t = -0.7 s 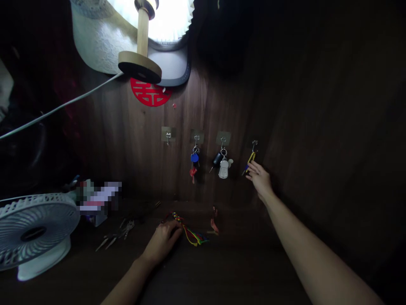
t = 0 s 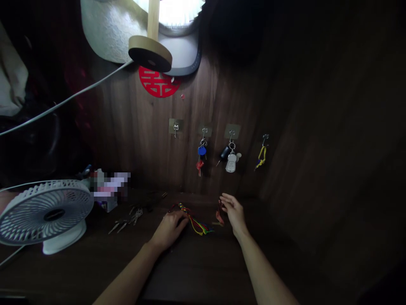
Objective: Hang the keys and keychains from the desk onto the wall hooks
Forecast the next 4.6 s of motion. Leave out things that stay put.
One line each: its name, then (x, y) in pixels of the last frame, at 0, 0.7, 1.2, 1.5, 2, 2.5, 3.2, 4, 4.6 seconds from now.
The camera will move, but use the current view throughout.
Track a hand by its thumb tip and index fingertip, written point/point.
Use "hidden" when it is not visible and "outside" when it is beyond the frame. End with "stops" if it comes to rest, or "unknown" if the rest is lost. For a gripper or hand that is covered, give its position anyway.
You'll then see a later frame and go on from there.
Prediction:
key on short orange-red cord: hidden hidden hidden hidden hidden (188, 214) (189, 212) (198, 210) (242, 187)
multicolored braided tassel keychain: (195, 222) (195, 222) (185, 213) (185, 212) (190, 217) (189, 217) (194, 225) (200, 229) (200, 226)
left hand: (188, 219)/(189, 223) (179, 214)/(182, 214) (170, 211)/(170, 207) (171, 217)/(172, 207) (183, 219)/(185, 212) (187, 218)/(187, 216) (186, 213)/(186, 217) (185, 213)/(187, 216) (183, 218)/(185, 220)
right hand: (224, 199)/(222, 194) (207, 211)/(201, 209) (191, 225)/(184, 218) (194, 222)/(186, 220) (193, 215)/(187, 215) (192, 213)/(188, 210) (193, 213)/(190, 203) (199, 207)/(198, 200) (246, 184)/(244, 182)

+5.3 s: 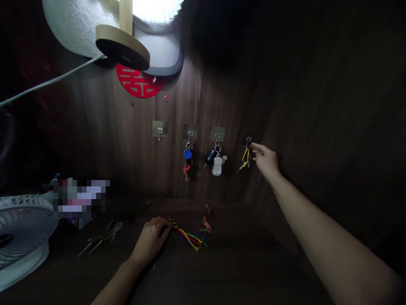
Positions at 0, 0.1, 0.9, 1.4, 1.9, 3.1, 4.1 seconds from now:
multicolored braided tassel keychain: (188, 236) (188, 236) (188, 236) (188, 236) (188, 236) (176, 222) (174, 226)
left hand: (168, 228)/(171, 230) (168, 228)/(171, 231) (168, 228)/(171, 229) (167, 228)/(170, 229) (167, 229)/(170, 229) (165, 230)/(169, 221) (166, 222)/(168, 233)
right hand: (255, 153)/(249, 144) (254, 152)/(248, 143) (245, 163)/(246, 152) (212, 190)/(211, 183) (190, 215)/(186, 209) (183, 219)/(182, 208) (174, 229)/(169, 212)

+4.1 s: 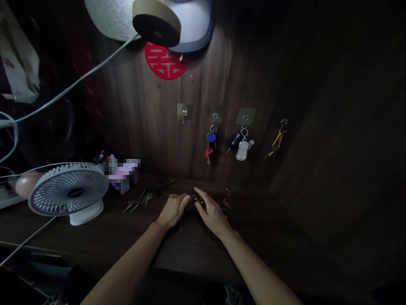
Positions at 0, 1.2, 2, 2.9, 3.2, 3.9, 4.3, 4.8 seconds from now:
multicolored braided tassel keychain: (197, 201) (262, 180) (292, 141) (281, 150) (278, 154) stops
left hand: (190, 197)/(192, 206) (192, 204)/(193, 207) (193, 203)/(193, 207) (192, 203)/(193, 207) (193, 203)/(193, 206) (186, 196)/(188, 193) (172, 187)/(175, 185) (168, 191)/(173, 189)
right hand: (197, 203)/(193, 188) (258, 160)/(260, 157) (286, 126)/(292, 124) (272, 156)/(277, 156) (261, 170)/(269, 170) (233, 189)/(236, 187) (219, 196)/(213, 195) (185, 225)/(177, 210)

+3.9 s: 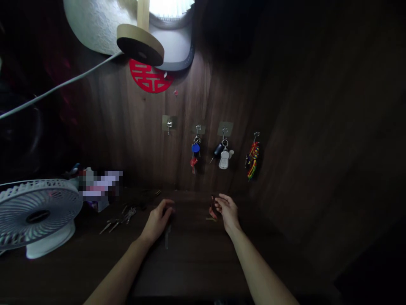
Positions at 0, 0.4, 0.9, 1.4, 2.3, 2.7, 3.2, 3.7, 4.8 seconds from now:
silver key on red cord: (168, 233) (168, 233) (168, 233) (168, 226) (177, 213) (179, 218) (179, 211) (197, 209) (259, 156)
left hand: (171, 208)/(173, 205) (156, 200)/(159, 197) (152, 204)/(157, 201) (168, 211)/(174, 209) (175, 208)/(178, 211) (174, 210)/(180, 205) (177, 215)/(181, 205) (177, 214)/(179, 211) (179, 215)/(181, 215)
right hand: (217, 197)/(220, 195) (204, 205)/(199, 204) (170, 240)/(162, 224) (177, 227)/(170, 223) (187, 213)/(181, 210) (184, 217)/(178, 212) (184, 217)/(175, 211) (204, 198)/(196, 192) (262, 155)/(257, 146)

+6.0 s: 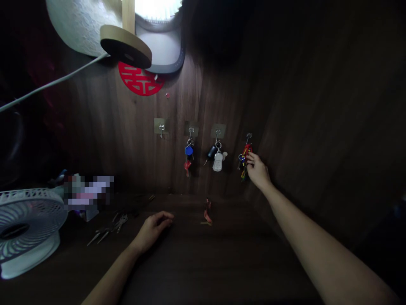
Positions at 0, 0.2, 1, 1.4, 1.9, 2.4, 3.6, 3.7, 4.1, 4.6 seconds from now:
key on salmon-pink strap: (207, 214) (207, 214) (205, 208) (193, 215) (175, 226) (178, 227) (177, 223) (178, 222) (184, 220) (223, 193)
left hand: (172, 220)/(173, 219) (172, 220)/(174, 219) (171, 221)/(173, 220) (171, 222)/(174, 221) (169, 228)/(176, 218) (169, 221)/(170, 223) (175, 217)/(177, 213) (176, 217)/(177, 214) (175, 217)/(179, 216) (177, 223)/(179, 225)
right hand: (248, 165)/(246, 151) (241, 175)/(238, 162) (203, 211)/(202, 205) (194, 219)/(188, 208) (185, 229)/(173, 222) (189, 221)/(182, 210) (183, 221)/(179, 209) (182, 222)/(180, 209) (188, 214)/(188, 202) (228, 187)/(229, 181)

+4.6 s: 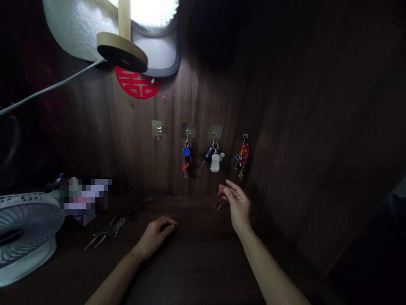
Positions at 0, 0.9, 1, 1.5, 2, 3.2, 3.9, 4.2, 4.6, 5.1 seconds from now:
key on salmon-pink strap: (221, 194) (247, 151) (246, 150) (246, 154) stops
dark strap keychain: hidden hidden hidden hidden hidden (135, 201) (135, 201) (132, 201) (147, 206) (154, 208)
left hand: (175, 225)/(177, 227) (176, 225)/(178, 229) (176, 226)/(178, 228) (176, 225)/(178, 228) (175, 226)/(177, 228) (141, 214)/(145, 208) (128, 215)/(131, 209) (131, 207)/(132, 199) (147, 202)/(146, 199) (154, 204)/(156, 199)
right hand: (226, 188)/(227, 181) (252, 147)/(247, 139) (251, 146)/(244, 138) (249, 153)/(243, 146) (238, 175)/(232, 168) (188, 212)/(183, 212) (187, 210)/(184, 210) (187, 211)/(183, 211) (170, 211)/(166, 209) (158, 213)/(158, 216)

